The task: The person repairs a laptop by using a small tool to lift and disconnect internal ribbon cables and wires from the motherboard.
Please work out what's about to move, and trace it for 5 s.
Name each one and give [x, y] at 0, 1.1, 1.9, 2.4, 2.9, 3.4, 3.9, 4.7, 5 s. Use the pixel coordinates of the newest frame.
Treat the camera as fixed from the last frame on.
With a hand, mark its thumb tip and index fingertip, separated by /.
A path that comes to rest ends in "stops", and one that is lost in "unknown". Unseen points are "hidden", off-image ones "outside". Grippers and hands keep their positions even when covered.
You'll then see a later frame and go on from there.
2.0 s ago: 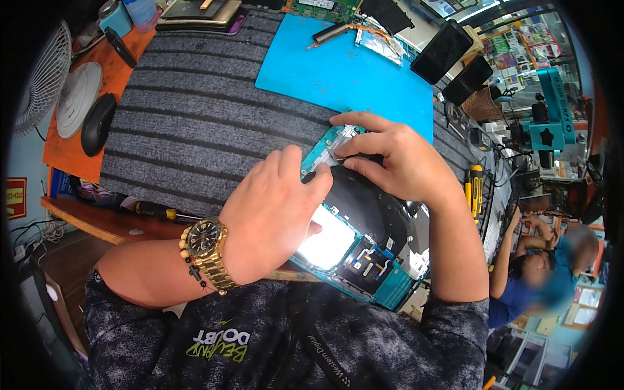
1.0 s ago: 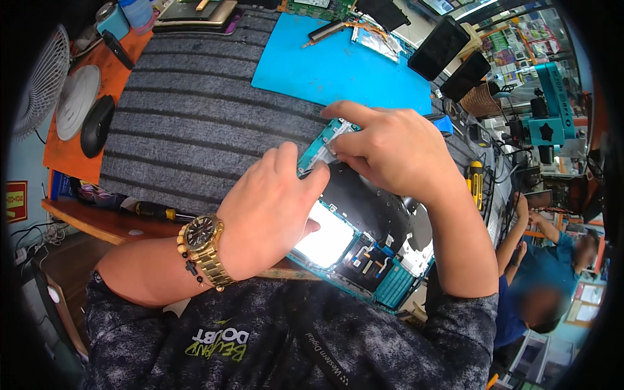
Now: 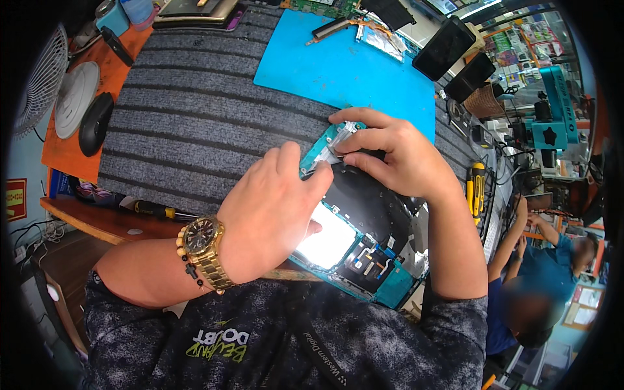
black and blue utility knife: [374, 156] [394, 151] [417, 116] [414, 125] [374, 160] [371, 171] [368, 168] [375, 161] [390, 127]
right hand: [348, 159]/[342, 150] [351, 158]/[334, 151] [396, 111]/[388, 101] [399, 118]/[392, 108] [351, 165]/[343, 148] [344, 175]/[336, 162] [344, 172]/[335, 162] [339, 166]/[332, 157] [344, 159]/[338, 154]

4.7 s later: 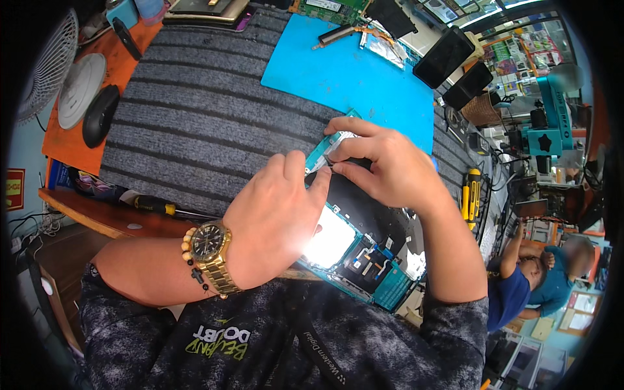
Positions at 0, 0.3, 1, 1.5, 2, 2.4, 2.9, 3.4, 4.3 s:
black and blue utility knife: [375, 164] [390, 132] [371, 165] [374, 170] [382, 137] [381, 155] [378, 159] [379, 160] [389, 139]
right hand: [340, 168]/[334, 159] [346, 161]/[340, 157] [342, 170]/[335, 160] [340, 170]/[335, 164] [339, 158]/[336, 149] [344, 166]/[334, 157] [345, 167]/[335, 156] [342, 168]/[335, 158] [336, 175]/[340, 170]

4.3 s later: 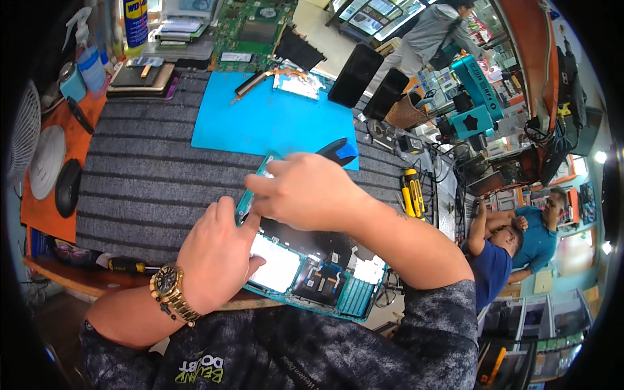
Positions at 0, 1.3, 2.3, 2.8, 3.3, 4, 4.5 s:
black and blue utility knife: [310, 168] [296, 203] [300, 206] [300, 208] [295, 202] [265, 172] [287, 138]
right hand: [270, 211]/[274, 206] [274, 208]/[265, 198] [275, 211]/[266, 203] [273, 210]/[266, 202] [273, 206]/[267, 195] [249, 177]/[252, 169] [270, 145]/[276, 136]

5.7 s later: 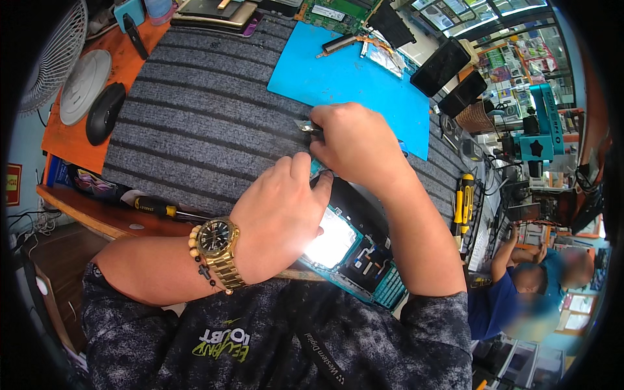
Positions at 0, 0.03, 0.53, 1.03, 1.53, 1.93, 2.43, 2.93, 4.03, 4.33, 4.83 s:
teal laptop top case: [361, 215] [361, 216] [364, 218] [366, 223] [364, 225] [363, 226] [366, 228] [366, 227] [365, 228] [365, 228] [371, 224]
black and blue utility knife: [331, 137] [332, 138] [404, 102] [409, 148] [376, 195] [387, 205] [406, 172] [376, 188] [374, 200] [376, 200] [387, 173]
left hand: [309, 227]/[326, 177] [309, 228]/[326, 177] [311, 227]/[325, 176] [314, 232]/[337, 186] [314, 226]/[328, 178] [310, 223]/[326, 183] [309, 224]/[338, 197] [314, 225]/[339, 198] [314, 225]/[338, 196] stops
right hand: [318, 142]/[320, 132] [318, 142]/[320, 132] [387, 107]/[387, 101] [387, 147]/[390, 132] [363, 191]/[356, 175] [367, 204]/[366, 196] [383, 176]/[389, 143] [360, 194]/[349, 177] [354, 198]/[347, 187] [348, 196]/[346, 188] [358, 183]/[349, 175]

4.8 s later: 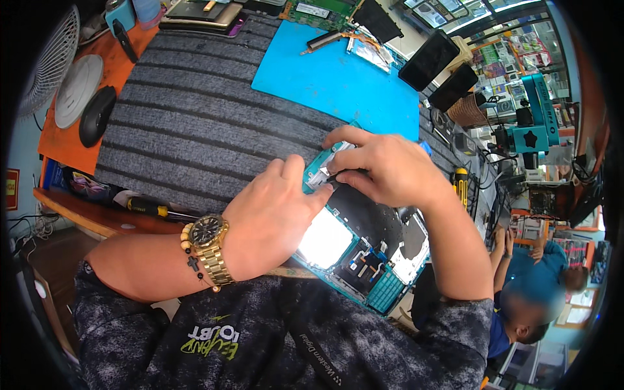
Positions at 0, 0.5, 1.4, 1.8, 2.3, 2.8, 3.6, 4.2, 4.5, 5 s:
black and blue utility knife: [375, 168] [383, 141] [376, 162] [379, 146] [367, 156] [368, 168] [373, 161] [364, 172] [364, 174] [398, 121]
right hand: [345, 179]/[336, 171] [347, 173]/[336, 166] [344, 175]/[335, 169] [343, 172]/[334, 166] [344, 172]/[332, 163] [346, 176]/[332, 166] [354, 169]/[334, 152] [346, 181]/[325, 164] [345, 181]/[323, 167] [378, 124]/[368, 108]

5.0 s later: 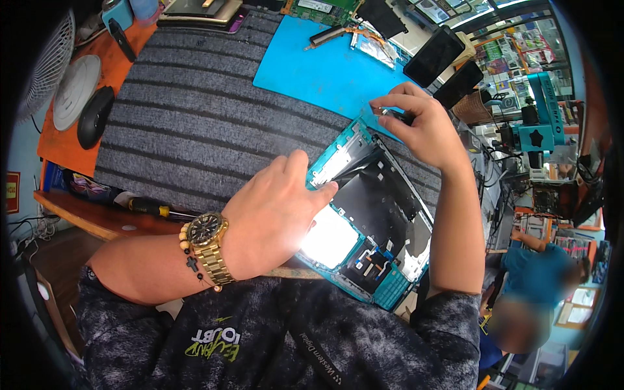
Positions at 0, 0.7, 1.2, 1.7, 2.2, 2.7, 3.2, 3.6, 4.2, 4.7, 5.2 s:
teal laptop top case: [364, 215] [368, 219] [352, 217] [375, 216] [440, 212] [375, 171] [282, 71] [262, 54] [287, 176] [290, 170] [312, 186]
black and blue utility knife: [404, 118] [424, 153] [413, 182] [449, 196] [497, 213] [411, 283] [394, 222] [347, 195] [430, 220] stops
left hand: [304, 220]/[329, 187] [307, 220]/[328, 189] [314, 149]/[293, 145] [297, 241]/[287, 234] [388, 225]/[392, 182] [399, 91]/[390, 81] outside outside [306, 93]/[302, 92] [313, 97]/[296, 90] [323, 270]/[355, 227]
right hand: [383, 121]/[373, 105] [403, 151]/[407, 146] [398, 183]/[401, 175] [431, 195]/[430, 190] [488, 204]/[483, 198] [428, 248]/[426, 241] [375, 221]/[373, 198] [337, 200]/[343, 177] [424, 222]/[433, 208] stops

